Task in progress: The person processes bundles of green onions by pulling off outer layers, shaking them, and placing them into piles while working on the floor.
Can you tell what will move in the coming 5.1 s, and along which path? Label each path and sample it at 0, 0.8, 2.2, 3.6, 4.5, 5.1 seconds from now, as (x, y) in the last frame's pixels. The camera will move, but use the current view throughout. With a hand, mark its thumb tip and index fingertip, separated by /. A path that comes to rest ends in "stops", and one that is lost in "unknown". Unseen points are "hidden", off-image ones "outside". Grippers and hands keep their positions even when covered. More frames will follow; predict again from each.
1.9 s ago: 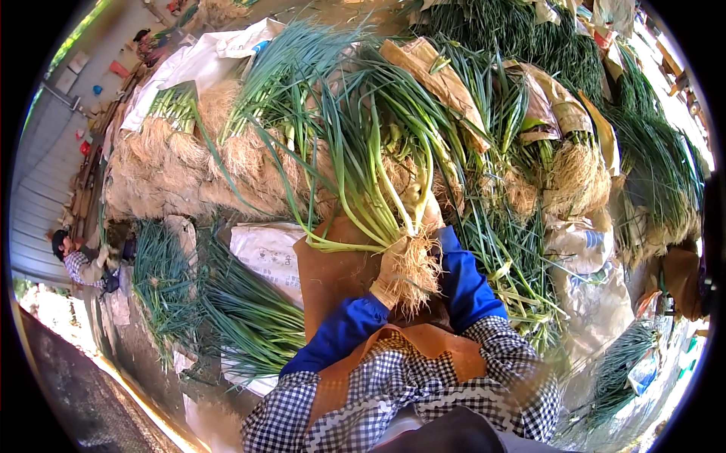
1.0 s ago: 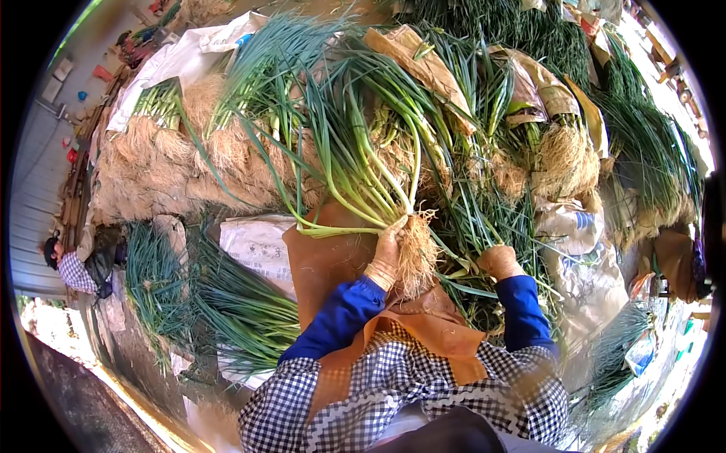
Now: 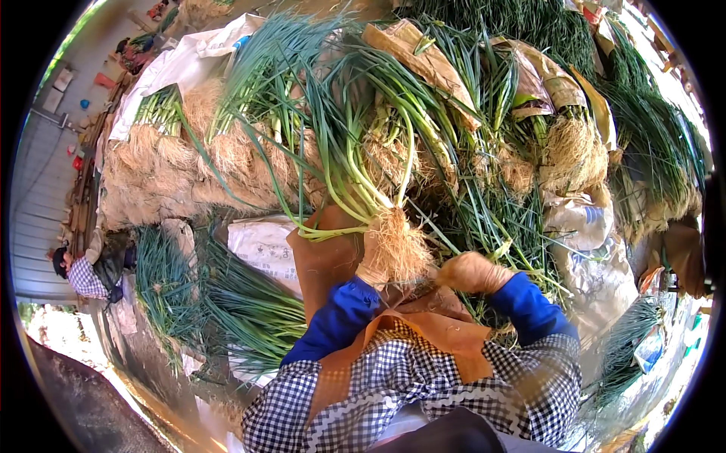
large bunch of green onions: (365, 183) (369, 186) (368, 189) (362, 183) (395, 187) (370, 165)
left hand: (384, 218)/(402, 216) (398, 217)/(414, 214) (397, 221)/(413, 220) (403, 224)/(415, 214) (436, 220)/(442, 218) (422, 213)/(432, 212)
right hand: (444, 285)/(441, 276) (426, 212)/(427, 195) (413, 207)/(404, 213) (439, 149)/(452, 146) (439, 181)/(440, 188) (433, 189)/(435, 194)

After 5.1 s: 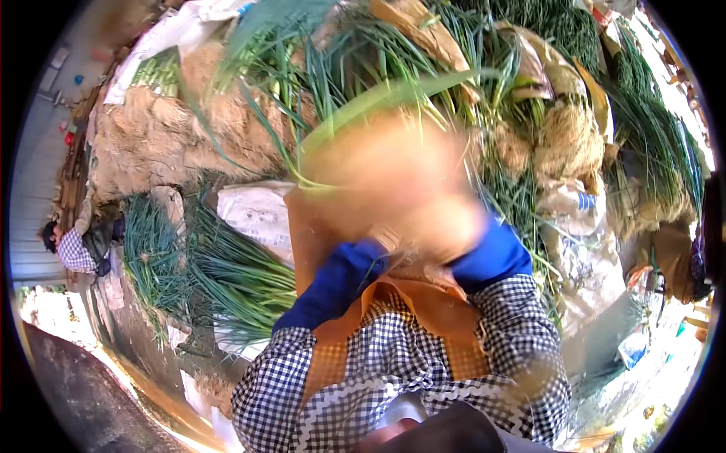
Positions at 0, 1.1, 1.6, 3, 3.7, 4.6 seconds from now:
large bunch of green onions: (369, 130) (377, 161) (372, 162) (358, 148) stops
left hand: (418, 181)/(428, 181) (413, 183)/(425, 184) (406, 190)/(420, 189) (380, 192)/(393, 191) (378, 179)/(402, 179) (382, 192)/(410, 183)
right hand: (435, 151)/(435, 157) (428, 203)/(405, 208) (503, 199)/(514, 196) (389, 142)/(394, 137) (491, 205)/(494, 212) (440, 191)/(433, 200)

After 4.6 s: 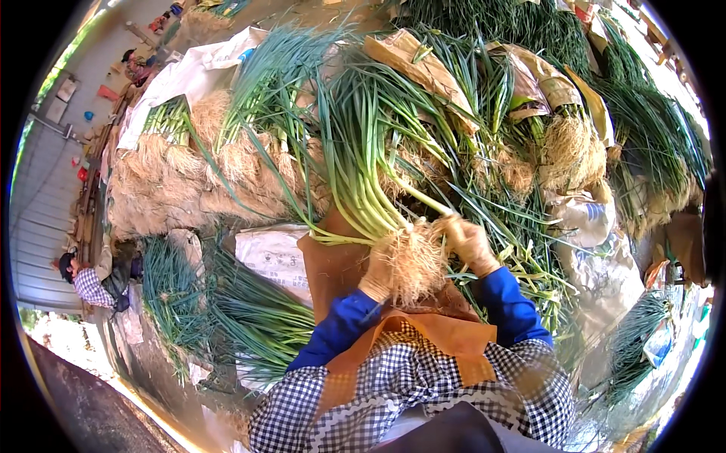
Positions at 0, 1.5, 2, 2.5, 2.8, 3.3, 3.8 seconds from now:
large bunch of green onions: (365, 193) (416, 181) (294, 142) (227, 159) (188, 193) (151, 222) (108, 336)
left hand: (390, 231)/(417, 220) (379, 229)/(375, 186) (345, 239)/(332, 191) (320, 255)/(301, 211) (314, 265)/(293, 224) (300, 298)/(282, 260) (330, 333)/(335, 308)
right hand: (447, 224)/(442, 234) (505, 226)/(507, 218) (392, 133)/(392, 127) (342, 182)/(351, 153) (333, 178)/(342, 176) (260, 188)/(229, 173) (382, 172)/(375, 159)

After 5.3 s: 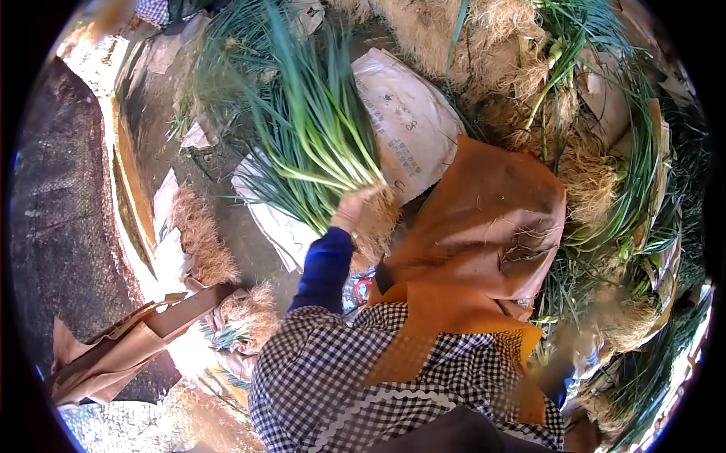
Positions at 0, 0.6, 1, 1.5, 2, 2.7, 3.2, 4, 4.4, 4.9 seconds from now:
large bunch of green onions: (335, 159) (417, 189) (417, 189) hidden hidden hidden hidden hidden hidden hidden
small bunch of green onions: hidden (625, 207) (625, 207) (619, 262) (595, 261) (609, 268) (605, 264) (596, 224) (596, 191) (583, 210)
left hand: (378, 185)/(384, 181) (375, 211)/(377, 204) (358, 183)/(357, 179) (565, 297)/(583, 271) (557, 291)/(558, 291) (559, 293)/(562, 294) (555, 295)/(558, 282) (565, 268)/(568, 269) (588, 222)/(584, 239) (574, 254)/(574, 250)
right hand: (558, 327)/(552, 332) (521, 300)/(528, 296) (571, 264)/(580, 263) (611, 274)/(608, 266) (581, 340)/(576, 331) (578, 300)/(573, 290) (580, 271)/(577, 278) (549, 337)/(550, 338) (621, 236)/(622, 227) (609, 246)/(603, 241)

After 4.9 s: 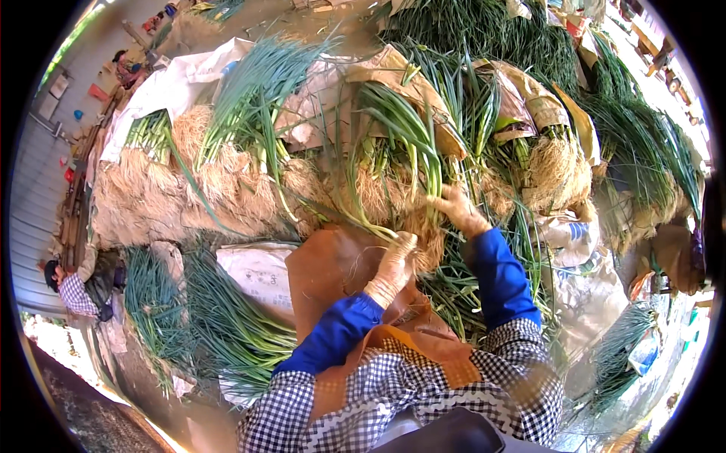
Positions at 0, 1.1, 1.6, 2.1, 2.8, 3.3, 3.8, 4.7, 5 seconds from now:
small bunch of green onions: (369, 217) (429, 200) (430, 204) (430, 199) (443, 198) (436, 205) (422, 207) (393, 203) (385, 205)
left hand: (410, 240)/(408, 238) (428, 251)/(428, 242) (436, 253)/(431, 242) (426, 246)/(423, 238) (431, 250)/(429, 236) (441, 259)/(443, 249) (423, 263)/(429, 259) (414, 257)/(419, 251) (399, 246)/(414, 242)
right hand: (427, 199)/(424, 199) (494, 276)/(501, 269) (444, 201)/(445, 209) (448, 189)/(448, 170) (450, 200)/(449, 205) (462, 220)/(468, 223) (482, 227)/(486, 222) (422, 200)/(428, 177) (421, 250)/(418, 244)

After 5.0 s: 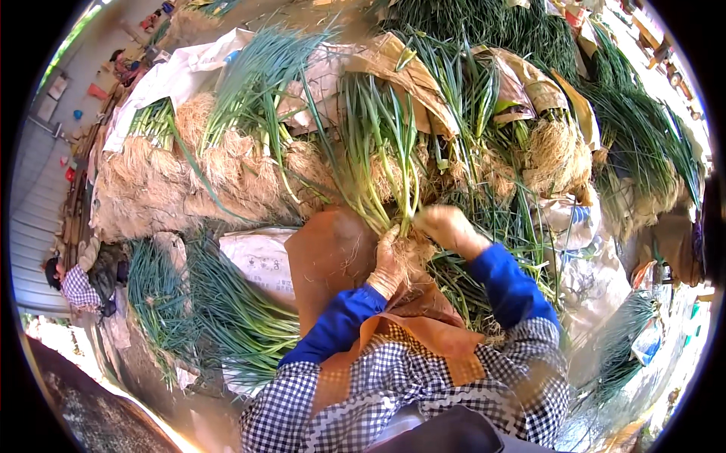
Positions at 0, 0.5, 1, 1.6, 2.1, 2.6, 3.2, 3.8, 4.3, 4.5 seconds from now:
small bunch of green onions: (388, 187) (390, 180) (390, 178) (392, 181) (395, 183) (383, 188) (358, 187) (371, 188) (362, 188) (366, 188)
left hand: (403, 226)/(417, 222) (410, 223)/(413, 215) (407, 218)/(411, 214) (410, 226)/(410, 216) (415, 232)/(413, 215) (408, 226)/(409, 217) (387, 228)/(392, 218) (404, 234)/(404, 224) (395, 237)/(397, 231) (392, 235)/(395, 229)
right hand: (425, 229)/(421, 222) (402, 170)/(416, 163) (414, 210)/(424, 216) (409, 215)/(417, 204) (461, 258)/(468, 257) (404, 196)/(407, 194) (429, 201)/(425, 204) (424, 185)/(415, 191) (413, 162)/(405, 170) (404, 196)/(393, 204)

